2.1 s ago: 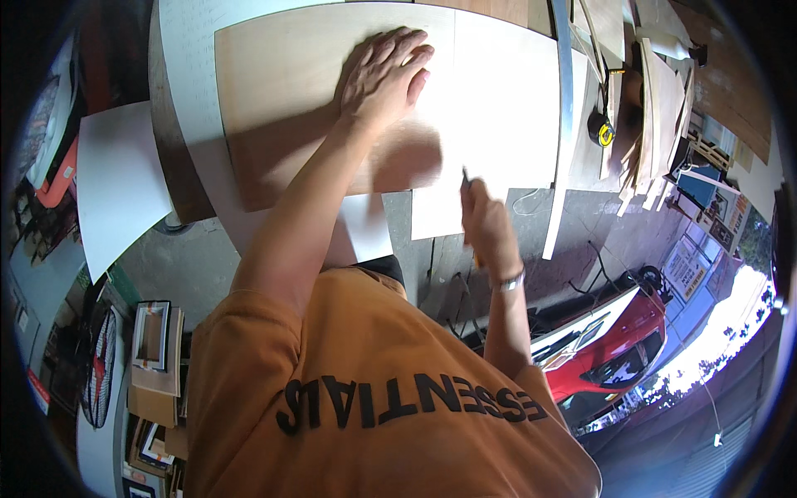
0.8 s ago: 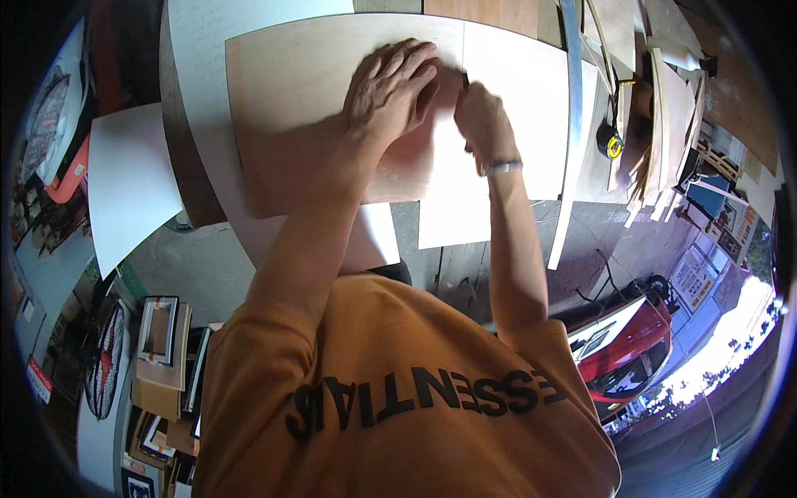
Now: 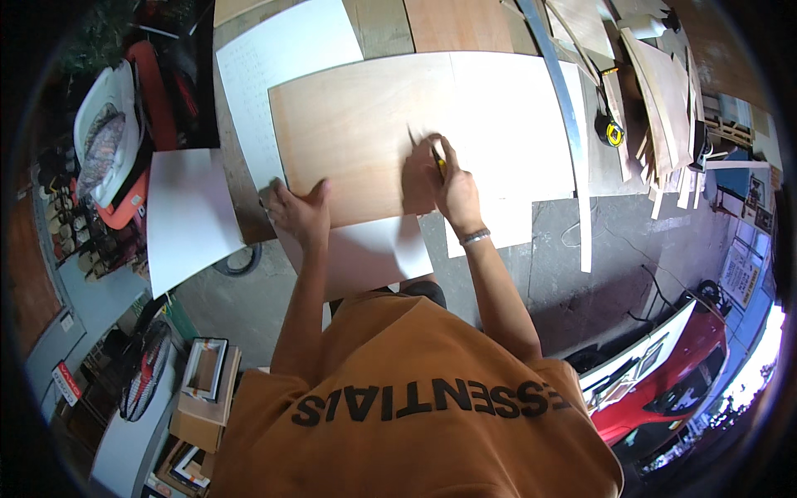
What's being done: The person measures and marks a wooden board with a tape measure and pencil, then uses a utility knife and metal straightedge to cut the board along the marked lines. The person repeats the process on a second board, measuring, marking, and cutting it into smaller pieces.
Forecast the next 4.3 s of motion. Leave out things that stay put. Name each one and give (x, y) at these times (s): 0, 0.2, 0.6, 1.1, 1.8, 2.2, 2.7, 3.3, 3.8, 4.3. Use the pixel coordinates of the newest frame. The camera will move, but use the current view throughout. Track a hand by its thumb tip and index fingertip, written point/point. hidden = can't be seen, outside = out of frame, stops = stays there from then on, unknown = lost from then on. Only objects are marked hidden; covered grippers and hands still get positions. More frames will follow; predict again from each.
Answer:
yellow and black utility knife: (438, 158) (432, 153) (440, 156) (505, 230) (493, 206) (501, 275) (618, 101) (603, 113) (575, 235) (499, 272)
larger plywood piece: (361, 139) (359, 139) (352, 147) (320, 157) (308, 161) (278, 168) (379, 156) (419, 149) (413, 135) (418, 128)
smaller plywood piece: (511, 127) (511, 127) (511, 127) (507, 126) (525, 123) (517, 184) (583, 17) (612, 16) (612, 16) hidden
long metal straightedge: (569, 118) (569, 118) (569, 118) (569, 118) (569, 118) (569, 118) (569, 118) (569, 118) (557, 104) (481, 129)
left hand: (331, 179)/(276, 181) (315, 177)/(286, 183) (285, 171)/(277, 192) (243, 199)/(245, 203) (227, 195)/(231, 192) (195, 195)/(198, 196) (298, 111)/(292, 115) (400, 63)/(391, 60) (402, 55)/(389, 43) (473, 113)/(463, 65)
right hand: (428, 167)/(447, 141) (416, 159)/(439, 132) (418, 161)/(441, 131) (514, 202)/(501, 208) (505, 180)/(504, 188) (508, 247)/(507, 249) (612, 80)/(607, 82) (594, 116)/(597, 117) (559, 230)/(571, 225) (487, 271)/(502, 267)

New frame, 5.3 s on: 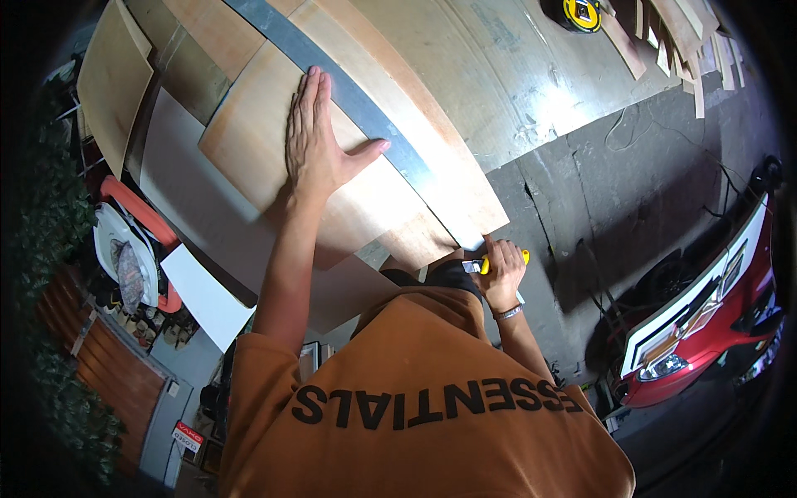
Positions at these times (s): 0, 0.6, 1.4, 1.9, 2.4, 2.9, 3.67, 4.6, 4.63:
yellow and black utility knife: (493, 263) (491, 263) (492, 262) (491, 264) (491, 263) (553, 222) (337, 17) (475, 211) (477, 216)
long metal straightedge: (389, 139) (388, 139) (385, 137) (387, 137) (387, 138) (362, 117) stops
right hand: (472, 268)/(484, 236) (470, 269)/(481, 240) (473, 268)/(483, 239) (473, 266)/(485, 238) (470, 265)/(483, 240) (550, 229)/(557, 190) (328, 19)/(335, 9) (476, 216)/(471, 187) (479, 219)/(475, 190)

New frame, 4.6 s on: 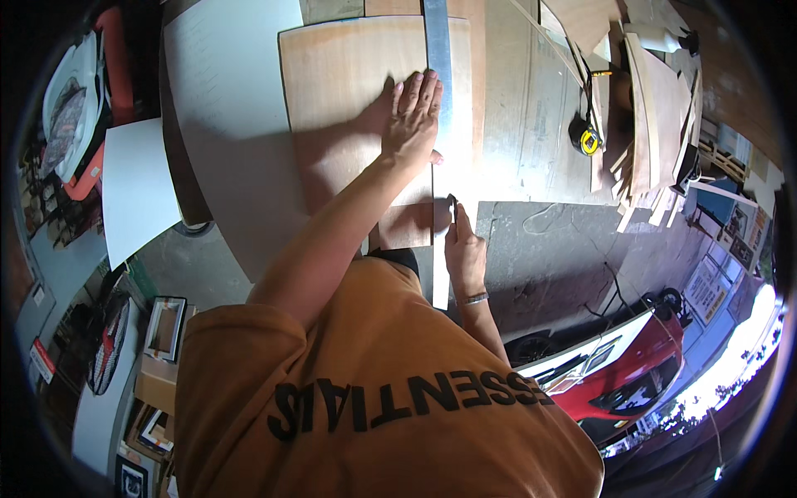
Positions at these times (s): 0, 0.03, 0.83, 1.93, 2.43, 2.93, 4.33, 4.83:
yellow and black utility knife: (455, 218) (455, 222) (454, 49) (521, 214) (467, 56) (459, 36) (475, 64) (461, 34)
long metal straightedge: (442, 118) (442, 118) (442, 118) (490, 119) (490, 108) stops
left hand: (435, 163)/(435, 84) (436, 163)/(435, 84) (439, 161)/(435, 82) (488, 102)/(443, 65) (421, 97)/(416, 63) (425, 99)/(420, 64) (425, 91)/(417, 61) (424, 92)/(418, 61)
right hand: (454, 221)/(459, 200) (456, 225)/(462, 204) (454, 46)/(453, 42) (517, 217)/(516, 211) (462, 42)/(472, 44) (454, 34)/(462, 36) (469, 56)/(476, 65) (455, 34)/(460, 39)

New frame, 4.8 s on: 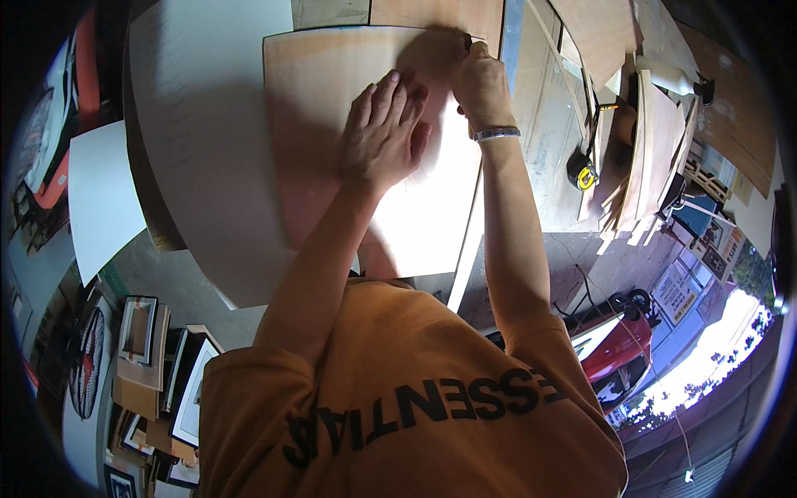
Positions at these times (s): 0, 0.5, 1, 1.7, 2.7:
yellow and black utility knife: (470, 56) (456, 189) (479, 183) (469, 58) (478, 182)
right hand: (464, 56)/(467, 60) (450, 182)/(457, 192) (471, 175)/(476, 177) (465, 52)/(466, 60) (470, 171)/(477, 173)

